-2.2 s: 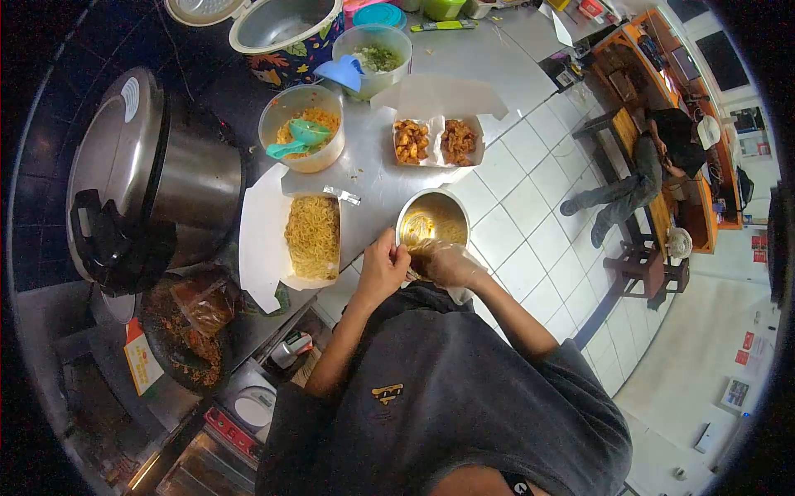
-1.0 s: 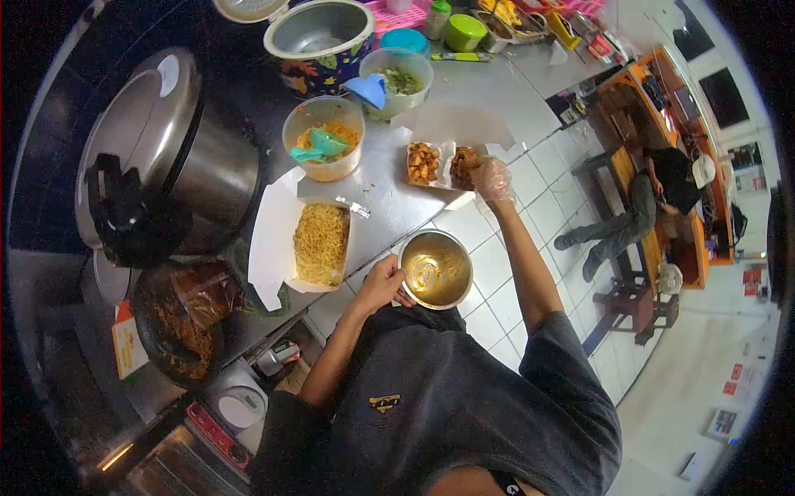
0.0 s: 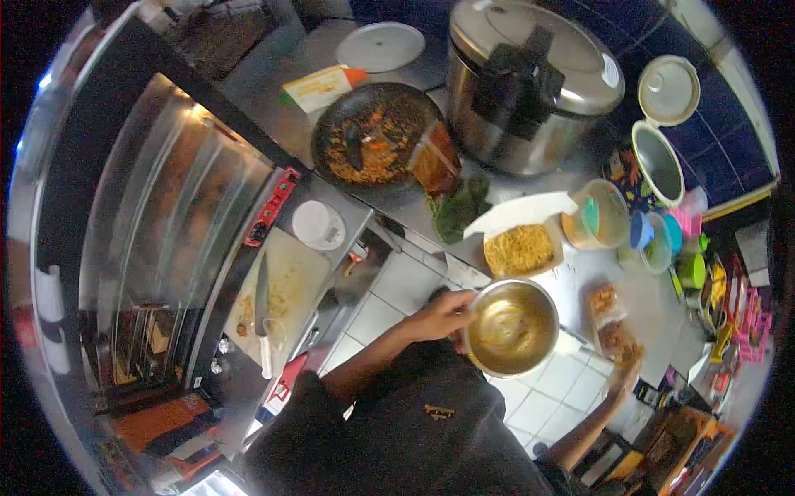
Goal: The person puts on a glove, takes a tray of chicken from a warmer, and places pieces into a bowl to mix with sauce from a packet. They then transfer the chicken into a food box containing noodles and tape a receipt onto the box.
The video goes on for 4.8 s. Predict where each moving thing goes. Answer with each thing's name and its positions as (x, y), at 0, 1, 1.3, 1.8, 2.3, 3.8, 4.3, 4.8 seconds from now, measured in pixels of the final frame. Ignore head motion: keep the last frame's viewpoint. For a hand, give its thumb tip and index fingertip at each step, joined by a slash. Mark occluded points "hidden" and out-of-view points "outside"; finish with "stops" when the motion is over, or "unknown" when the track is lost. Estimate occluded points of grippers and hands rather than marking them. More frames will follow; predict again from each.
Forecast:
small metal mixing bowl: (511, 327) (392, 36) (414, 58) stops
left hand: (475, 312)/(478, 310) (382, 42)/(380, 41) (405, 59)/(406, 60) (379, 77)/(380, 75) (381, 67)/(379, 57) (398, 59)/(392, 60) (399, 69)/(390, 67) (400, 57)/(394, 60)
right hand: (632, 350)/(636, 340) (618, 318)/(608, 296) (562, 202)/(544, 189) (400, 100)/(405, 102) (384, 101)/(391, 98) (414, 75)/(420, 68) (412, 59)/(419, 58) (410, 68)/(413, 69)

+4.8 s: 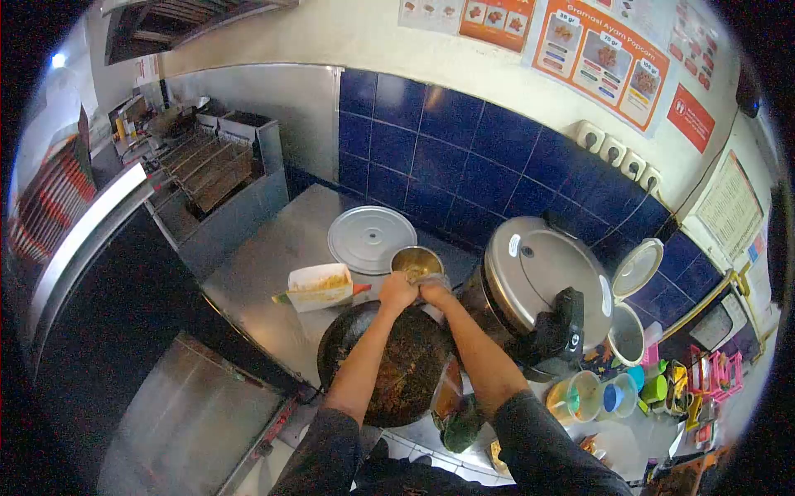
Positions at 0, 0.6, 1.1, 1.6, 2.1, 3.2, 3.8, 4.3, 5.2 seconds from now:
paper box of noodles: (319, 286) (319, 286) (319, 286) (320, 286) (328, 271) (323, 449) (310, 452) (303, 451) (314, 463)
left hand: (414, 278)/(406, 280) (414, 259)/(409, 260) (413, 245)/(403, 245) (319, 298)/(313, 298) (336, 270)/(322, 277) (302, 495)/(301, 483) (265, 467)/(264, 455) (262, 468)/(262, 453) (267, 473)/(260, 460)
right hand: (419, 286)/(418, 285) (410, 275)/(407, 268) (429, 264)/(428, 265) (351, 260)/(353, 255) (359, 270)/(360, 264) (342, 483)/(354, 473) (339, 467)/(345, 435) (332, 463)/(337, 428) (357, 472)/(364, 453)

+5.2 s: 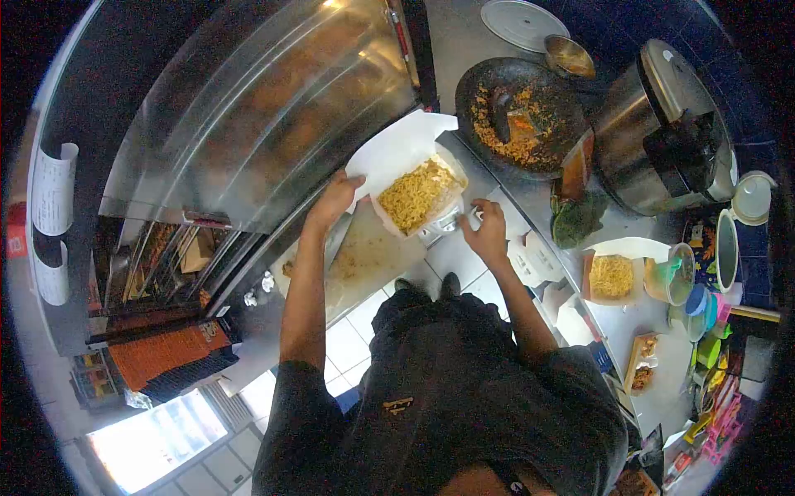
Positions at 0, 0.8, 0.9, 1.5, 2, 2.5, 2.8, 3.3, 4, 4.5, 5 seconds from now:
metal tray of fried chicken: hidden hidden hidden hidden hidden hidden hidden (131, 252) (124, 267) (138, 295) (157, 310)
left hand: (366, 177)/(362, 168) (353, 183)/(336, 162) (334, 206)/(322, 188) (325, 297)/(294, 288) (306, 294)/(302, 292) (279, 311)/(279, 311) (280, 326)/(277, 323) (261, 352)/(258, 348) (188, 351)/(179, 348) (139, 378)/(142, 368) (165, 389)/(166, 380)
right hand: (460, 218)/(475, 197) (454, 222)/(468, 208) (452, 222)/(465, 211) (458, 229)/(470, 219) (306, 279)/(302, 285) (282, 279)/(275, 278) (270, 275)/(259, 279) (236, 301)/(244, 310) (102, 307)/(93, 295) (143, 367)/(134, 355) (116, 320)/(105, 318)

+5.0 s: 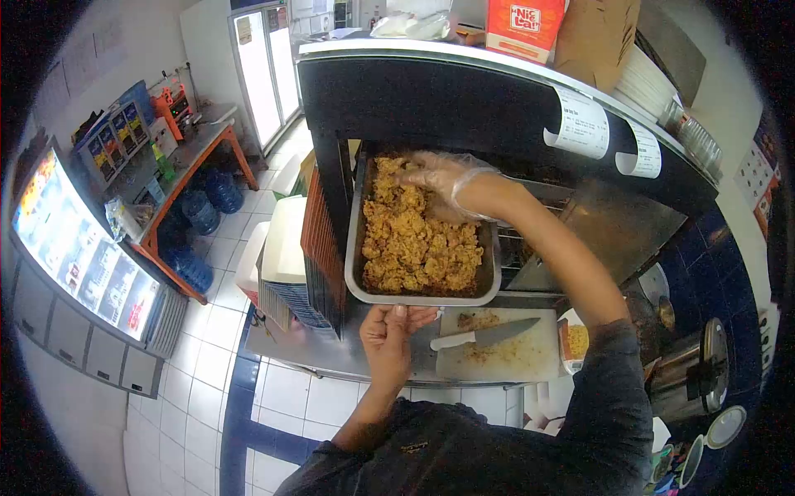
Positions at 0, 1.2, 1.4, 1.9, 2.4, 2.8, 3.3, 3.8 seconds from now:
fried chicken piece: hidden hidden hidden hidden hidden hidden (404, 179) (471, 196)
right hand: (430, 191)/(406, 168) (441, 224)/(456, 202) (445, 219)/(459, 195) (407, 222)/(407, 188) (389, 211)/(384, 183) (391, 216)/(378, 194) (397, 197)/(401, 179) (467, 203)/(476, 186)

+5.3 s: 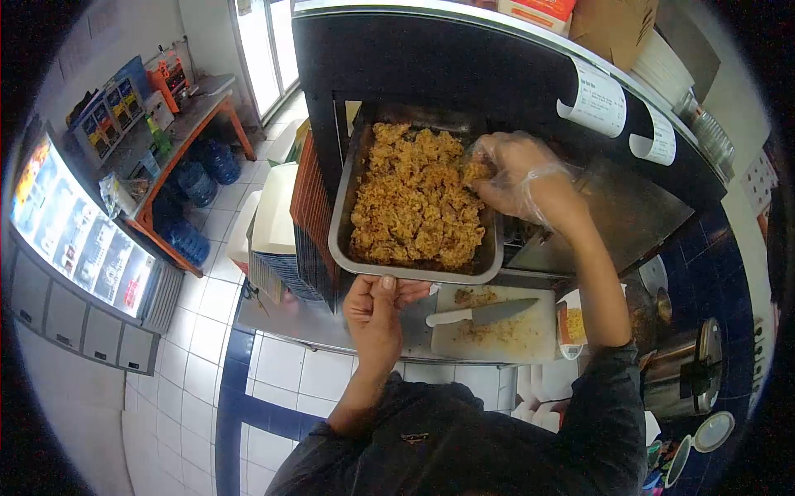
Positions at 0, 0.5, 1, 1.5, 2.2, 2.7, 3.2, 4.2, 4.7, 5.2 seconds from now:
metal tray of fried chicken: (416, 198) (413, 197) (412, 196) (412, 195) (438, 205) (424, 198) (420, 200) (429, 199) (420, 198) (425, 206)
fried chicken piece: hidden hidden (428, 137) (461, 132) hidden hidden hidden hidden hidden hidden
left hand: (385, 276)/(397, 270) (384, 275)/(397, 271) (382, 278)/(395, 274) (380, 275)/(392, 272) (386, 278)/(388, 259) (384, 280)/(394, 274) (384, 283)/(394, 275) (363, 277)/(378, 263) (360, 278)/(374, 261) (369, 282)/(379, 268)
right hand: (487, 179)/(483, 159) (456, 147)/(454, 122) (438, 145)/(452, 130) (467, 135)/(473, 124) (469, 183)/(477, 154) (437, 143)/(442, 120) (407, 129)/(416, 130) (608, 308)/(612, 316) (511, 216)/(515, 207) (470, 197)/(469, 181)

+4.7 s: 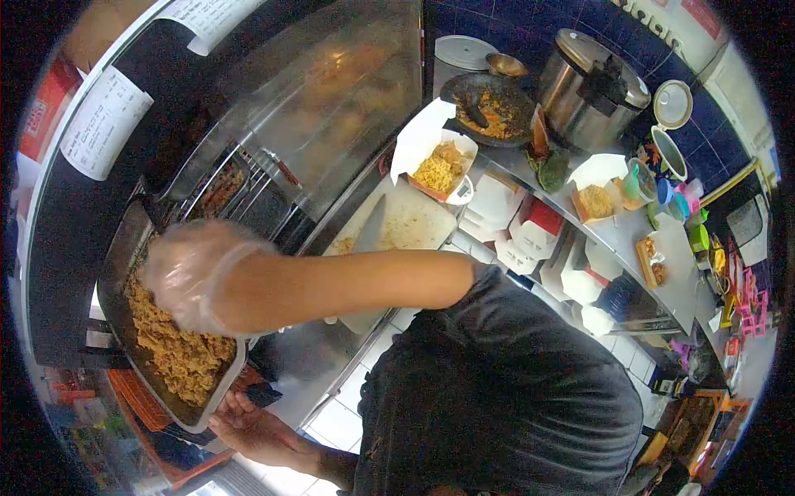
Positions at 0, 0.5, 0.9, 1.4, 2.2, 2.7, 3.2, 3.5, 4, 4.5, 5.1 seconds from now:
paper box of noodles: (442, 166) (442, 166) (442, 166) (442, 166) (442, 166) (442, 166) (456, 159) (473, 157) (646, 228) (697, 309) (711, 259)
metal tray of fried chicken: (171, 325) (175, 330) (167, 342) (162, 353) (160, 320) (130, 269) hidden hidden hidden hidden hidden
fried chicken piece: hidden hidden hidden (125, 296) (166, 242) hidden hidden hidden hidden hidden hidden
left hand: (211, 420)/(208, 394) (214, 420)/(211, 397) (216, 421)/(217, 410) (218, 419)/(222, 405) (198, 409)/(190, 391) (131, 320)/(134, 291) (419, 194)/(410, 196) (418, 188)/(417, 197) (580, 218)/(578, 218) (576, 215)/(565, 213) (578, 210)/(570, 206)
right hand: (176, 300)/(174, 282) (183, 280)/(172, 269) (148, 248)/(152, 237) (129, 297)/(125, 288) (165, 227)/(158, 208) (463, 133)/(468, 134) (457, 161)/(461, 158) (472, 162)/(472, 163) (649, 267)/(639, 264) (691, 327)/(691, 331) (651, 223)/(649, 223)

